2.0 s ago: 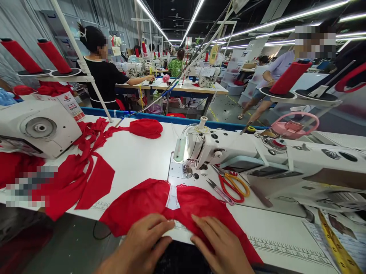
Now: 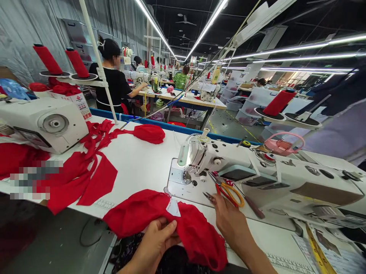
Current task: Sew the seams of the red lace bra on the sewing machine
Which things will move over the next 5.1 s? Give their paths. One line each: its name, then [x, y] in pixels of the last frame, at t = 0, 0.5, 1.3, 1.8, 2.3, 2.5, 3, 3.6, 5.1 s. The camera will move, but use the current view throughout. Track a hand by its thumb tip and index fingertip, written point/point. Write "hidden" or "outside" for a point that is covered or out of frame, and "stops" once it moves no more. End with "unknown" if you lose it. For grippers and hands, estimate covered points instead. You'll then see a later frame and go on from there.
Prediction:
pink-handled thread snips: [210, 199] [186, 221] [187, 222] [187, 222] [187, 222] [187, 222] [187, 222] [187, 222] [198, 218]
right hand: [217, 203]/[209, 201] [192, 224]/[190, 217] [192, 225]/[190, 218] [192, 226]/[190, 218] [192, 226]/[190, 218] [192, 227]/[190, 219] [192, 226]/[190, 220] [192, 226]/[189, 219] [183, 220]/[189, 234]

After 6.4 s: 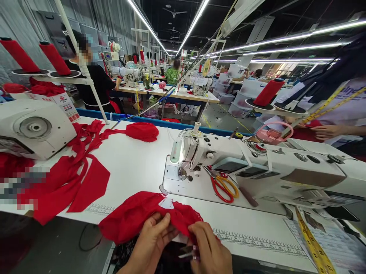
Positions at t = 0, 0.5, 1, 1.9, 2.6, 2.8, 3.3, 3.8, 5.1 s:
red lace bra with white center panel: [163, 210] [167, 215] [160, 213] [162, 212] [164, 226] [166, 223] [170, 212] [156, 206] [162, 221]
pink-handled thread snips: [190, 253] [200, 252] [223, 222] [181, 219] [197, 226] [198, 226] [208, 216] [195, 217] [192, 204]
right hand: [197, 241]/[188, 227] [216, 245]/[201, 220] [204, 229]/[206, 235] [190, 205]/[181, 208] [203, 227]/[184, 203] [193, 222]/[184, 205] [190, 207]/[197, 219] [176, 210]/[170, 207] [179, 203]/[178, 208]

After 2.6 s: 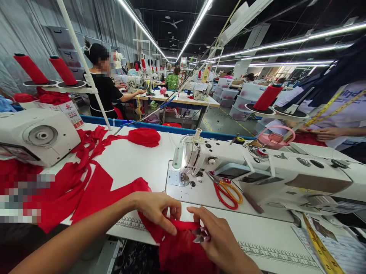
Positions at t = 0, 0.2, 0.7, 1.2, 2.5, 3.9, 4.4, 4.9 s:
red lace bra with white center panel: [168, 234] [170, 231] [174, 221] [160, 214] [166, 229] [168, 228] [168, 229] [171, 231]
pink-handled thread snips: [201, 235] [203, 235] [213, 225] [199, 226] [196, 212] [189, 231] [189, 227] [187, 223]
left hand: [174, 236]/[178, 223] [173, 224]/[181, 221] [170, 211]/[177, 210] [166, 213]/[164, 216] [174, 212]/[170, 218] [176, 202]/[165, 216] [177, 202]/[173, 218] [180, 209]/[185, 214]
right hand: [208, 236]/[188, 211] [197, 231]/[187, 213] [194, 215]/[201, 228] [180, 219]/[174, 214] [183, 211]/[181, 216] [186, 214]/[179, 217] [187, 214]/[181, 215] [190, 222]/[187, 221]

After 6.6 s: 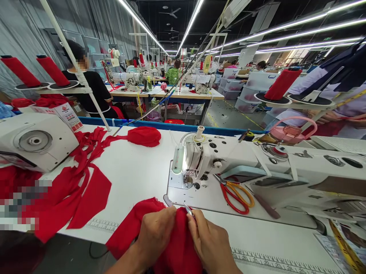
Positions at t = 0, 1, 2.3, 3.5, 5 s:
red lace bra with white center panel: [174, 241] [165, 240] [172, 247] [161, 271] outside
pink-handled thread snips: [190, 214] [181, 210] [220, 202] stops
left hand: [172, 214]/[177, 210] [160, 207]/[165, 216] [168, 233]/[169, 235] outside [168, 269]/outside
right hand: [191, 217]/[190, 218] [175, 212]/[181, 219] [184, 218]/[177, 217] [193, 256]/[180, 269] outside

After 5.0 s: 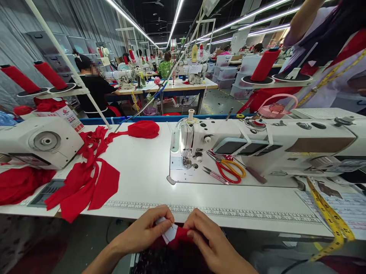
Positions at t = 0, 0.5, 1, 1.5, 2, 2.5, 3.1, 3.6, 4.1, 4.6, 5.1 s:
red lace bra with white center panel: [176, 238] [179, 250] [178, 241] [169, 232] [130, 187] [163, 185] [167, 178] [165, 178] [167, 180] stops
left hand: [176, 220]/[171, 229] [183, 248]/[182, 248] [166, 245]/[174, 251] [159, 234]/[166, 239] [150, 163]/[148, 166] [180, 171]/[178, 162] [175, 177]/[181, 175] [176, 178]/[182, 174] [177, 169]/[184, 169] stops
right hand: [192, 229]/[190, 238] [190, 242]/[189, 248] [199, 248]/[187, 240] unknown

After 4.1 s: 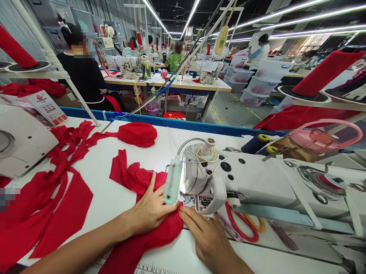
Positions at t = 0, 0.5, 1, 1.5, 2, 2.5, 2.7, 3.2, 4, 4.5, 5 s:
red lace bra with white center panel: [152, 221] [154, 220] [153, 221] [153, 221] [153, 222] [152, 224] [151, 223] [149, 219] [146, 197] [146, 200] [150, 204]
left hand: [168, 205]/[178, 206] [171, 204]/[180, 204] [170, 204]/[179, 206] [169, 202]/[179, 203] [171, 203]/[175, 209] [171, 203]/[172, 210] [171, 202]/[174, 206] [169, 197]/[171, 202] [171, 202]/[180, 196] [179, 199]/[174, 207] [183, 223]/[186, 218]
right hand: [203, 231]/[181, 212] [204, 232]/[181, 211] [201, 233]/[180, 212] [200, 230]/[181, 210] [201, 233]/[181, 212] [202, 232]/[181, 210] [202, 232]/[181, 209] [202, 230]/[181, 205] [206, 222]/[191, 214] [195, 221]/[184, 211] [197, 224]/[186, 224]

